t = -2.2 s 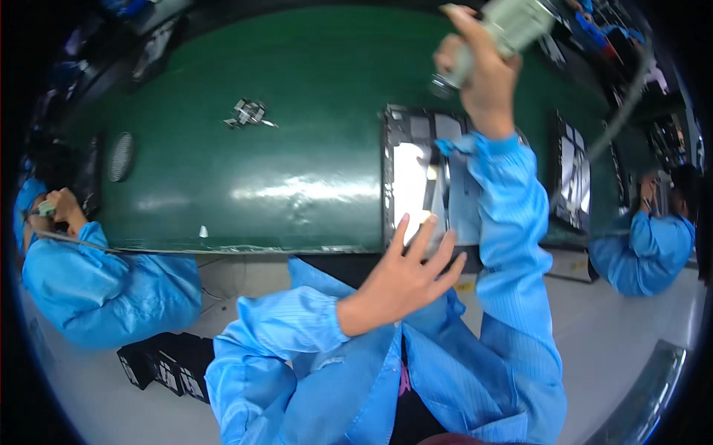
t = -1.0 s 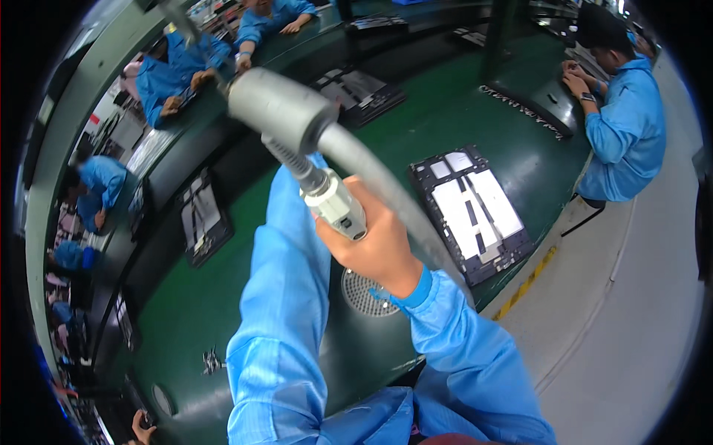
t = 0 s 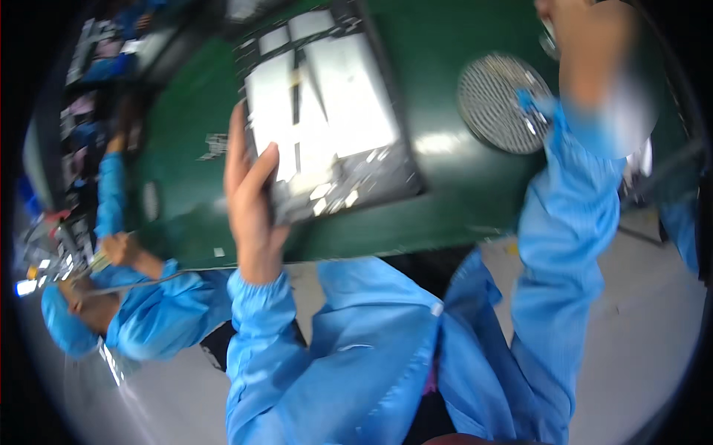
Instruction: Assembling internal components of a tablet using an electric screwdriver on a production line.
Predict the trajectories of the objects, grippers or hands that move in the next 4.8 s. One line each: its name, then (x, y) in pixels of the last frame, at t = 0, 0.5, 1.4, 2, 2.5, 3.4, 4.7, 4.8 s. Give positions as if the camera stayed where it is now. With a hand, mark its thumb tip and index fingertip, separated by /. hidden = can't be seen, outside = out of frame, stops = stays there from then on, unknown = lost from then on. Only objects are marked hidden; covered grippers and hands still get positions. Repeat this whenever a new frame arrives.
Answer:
pale green electric screwdriver: (563, 17) outside outside outside outside (566, 34) (578, 47) (578, 48)
open tablet chassis: (329, 111) (398, 180) (388, 186) (393, 189) stops
small metal bracket: hidden hidden hidden hidden (228, 124) (276, 80) stops
left hand: (279, 140)/(251, 98) (360, 218)/(324, 168) (354, 92)/(345, 89) (322, 91)/(313, 85) (223, 118)/(222, 124) (262, 85)/(272, 74) (273, 88)/(275, 72) (273, 88)/(273, 71)
right hand: outside outside outside outside outside (510, 4)/(498, 10) (514, 24)/(501, 25) (514, 23)/(500, 24)

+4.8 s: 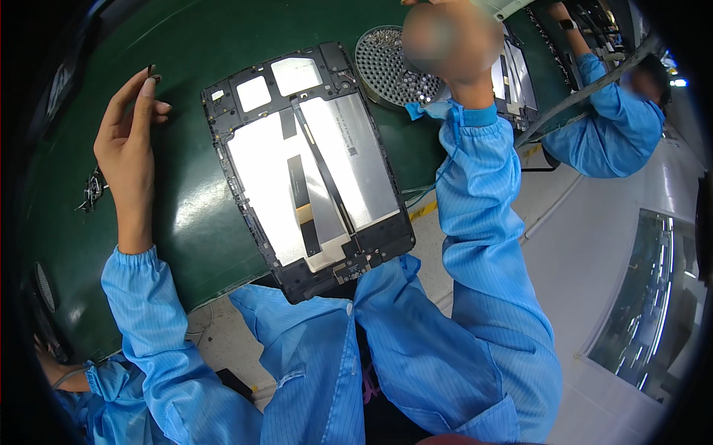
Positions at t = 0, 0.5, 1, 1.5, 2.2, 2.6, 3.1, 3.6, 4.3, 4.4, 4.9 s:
pale green electric screwdriver: (490, 11) (492, 15) outside (247, 21) (190, 75) (190, 88) (192, 88) (193, 72) outside outside outside
open tablet chassis: (308, 170) (308, 170) (308, 170) (308, 170) (308, 170) (308, 170) (308, 170) (308, 170) (299, 158) (267, 149) (114, 21)
small metal bracket: (154, 73) (158, 70) (180, 71) (227, 75) (225, 74) hidden hidden hidden hidden hidden hidden
left hand: (150, 91)/(149, 72) (153, 90)/(152, 75) (166, 90)/(171, 78) (206, 88)/(209, 80) (205, 89)/(210, 79) (204, 85)/(212, 86) (206, 84)/(211, 89) (206, 85)/(210, 75) (336, 252)/(358, 223) (301, 235)/(319, 206) (123, 58)/(126, 25)
right hand: outside outside outside outside (134, 0)/(143, 18) (129, 7)/(145, 25) (127, 12)/(140, 29) (136, 3)/(148, 21) outside outside outside

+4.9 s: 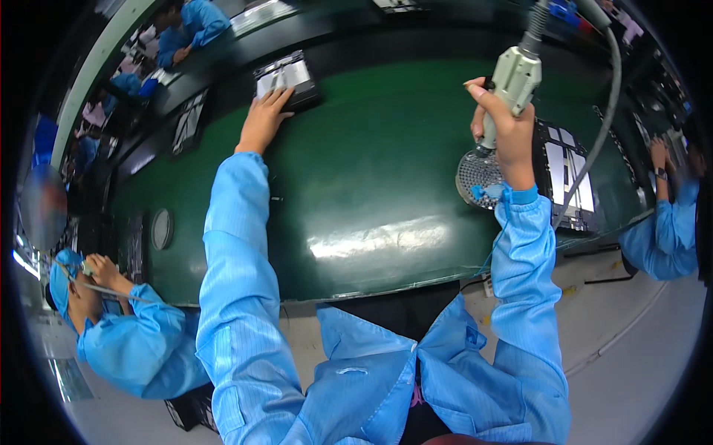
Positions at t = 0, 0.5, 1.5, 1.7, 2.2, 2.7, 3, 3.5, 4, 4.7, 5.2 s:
pale green electric screwdriver: (508, 95) (522, 90) (596, 166) (579, 134) (584, 163) (459, 92) (439, 92) (334, 147) (344, 158) (381, 119) (388, 125)
open tablet chassis: (566, 176) (566, 176) (592, 187) (539, 183) (370, 199) (372, 232) (396, 238) stops
round perforated screw tray: (482, 178) (497, 183) (453, 150) stops
left hand: (286, 112)/(291, 87) (485, 220)/(490, 148) (565, 160)/(575, 149) (568, 124)/(559, 105) (310, 130)/(289, 115) (331, 188)/(287, 172) (363, 193)/(316, 173) (338, 168)/(344, 168) (344, 162)/(351, 164) (340, 227)/(348, 154) (350, 224)/(350, 153)
right hand: (474, 87)/(469, 87) (491, 91)/(488, 79) (567, 177)/(573, 165) (580, 170)/(579, 162) (631, 133)/(582, 92) (505, 63)/(438, 35) (458, 37)/(390, 37) (301, 102)/(302, 109) (314, 101)/(307, 102) (361, 51)/(351, 62) (352, 80)/(351, 81)

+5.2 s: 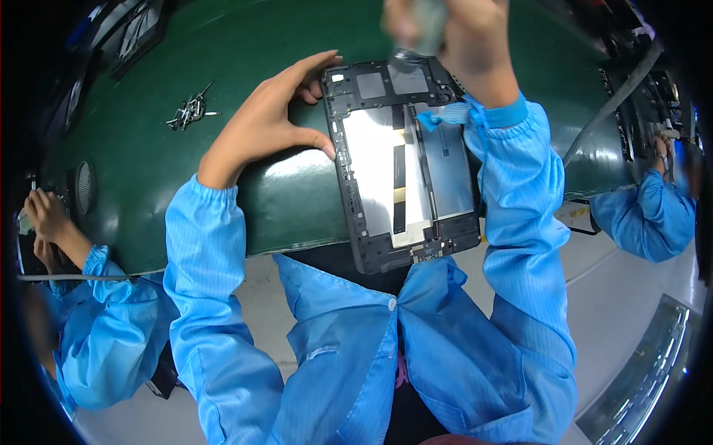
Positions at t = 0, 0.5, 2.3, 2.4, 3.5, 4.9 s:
pale green electric screwdriver: (423, 24) (334, 40) (358, 32) (350, 36) (338, 58) (327, 47)
left hand: (329, 149)/(332, 57) (324, 69)/(333, 65) (329, 70)/(334, 73) (328, 70)/(333, 73) (332, 67)/(337, 70) (325, 67)/(330, 67)

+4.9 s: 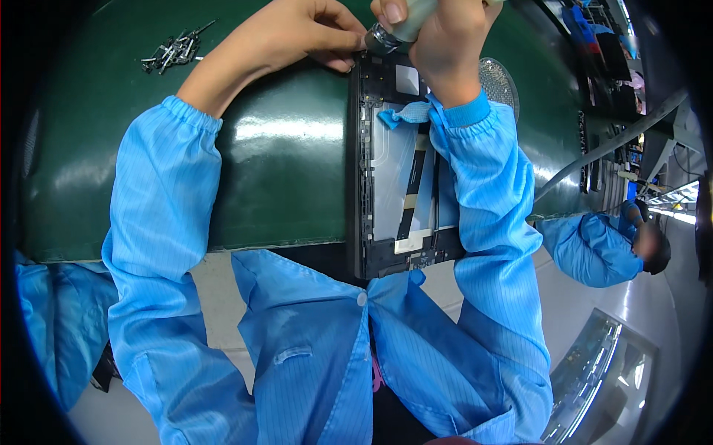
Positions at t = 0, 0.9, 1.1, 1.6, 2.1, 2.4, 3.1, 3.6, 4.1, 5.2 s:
pale green electric screwdriver: (410, 20) (404, 24) (402, 24) (395, 29) (399, 21) (419, 26) (462, 20) (545, 44) (590, 73) (580, 64)
open tablet chassis: (408, 167) (408, 167) (408, 167) (408, 167) (408, 167) (408, 167) (408, 167) (408, 167) (403, 100) hidden
left hand: (352, 38)/(352, 41) (367, 38)/(362, 47) (369, 39)/(364, 47) (365, 43)/(363, 48) (370, 37)/(365, 45) (358, 43)/(358, 45) (356, 41)/(355, 43) (365, 54)/(361, 39) (397, 194)/(431, 159) unknown
right hand: outside outside outside outside outside outside outside outside (577, 41)/(565, 33) (546, 40)/(560, 50)

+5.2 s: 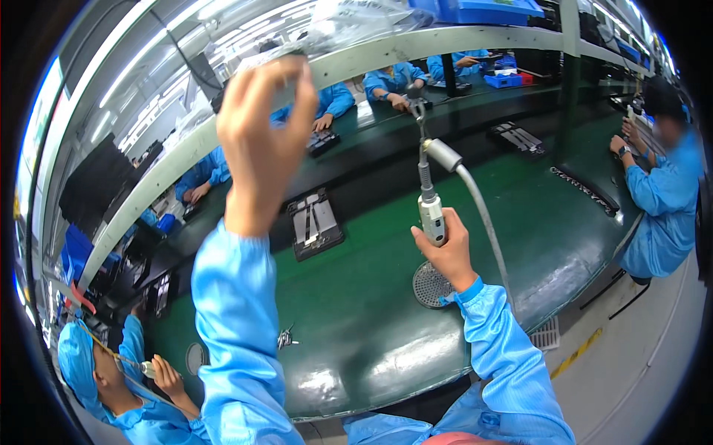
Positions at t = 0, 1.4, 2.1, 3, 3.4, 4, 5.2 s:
pale green electric screwdriver: (432, 220) (420, 222) (413, 226) (441, 214) (441, 214) (441, 214) (460, 203)
clear plastic bag of small parts: (301, 39) (307, 19) outside (421, 103) (374, 95) (362, 192) (202, 109)
empty clear plastic bag: hidden hidden hidden (459, 114) (447, 125) (436, 104) hidden
left hand: (308, 83)/(300, 77) outside outside (418, 83)/(415, 89) (332, 62)/(343, 66) (409, 135)/(407, 133) (196, 77)/(191, 105)
right hand: (413, 231)/(429, 220) (415, 229)/(426, 214) (412, 235)/(417, 216) (469, 137)/(459, 142) (486, 144)/(475, 149) (466, 152)/(462, 144) (456, 188)/(452, 180)

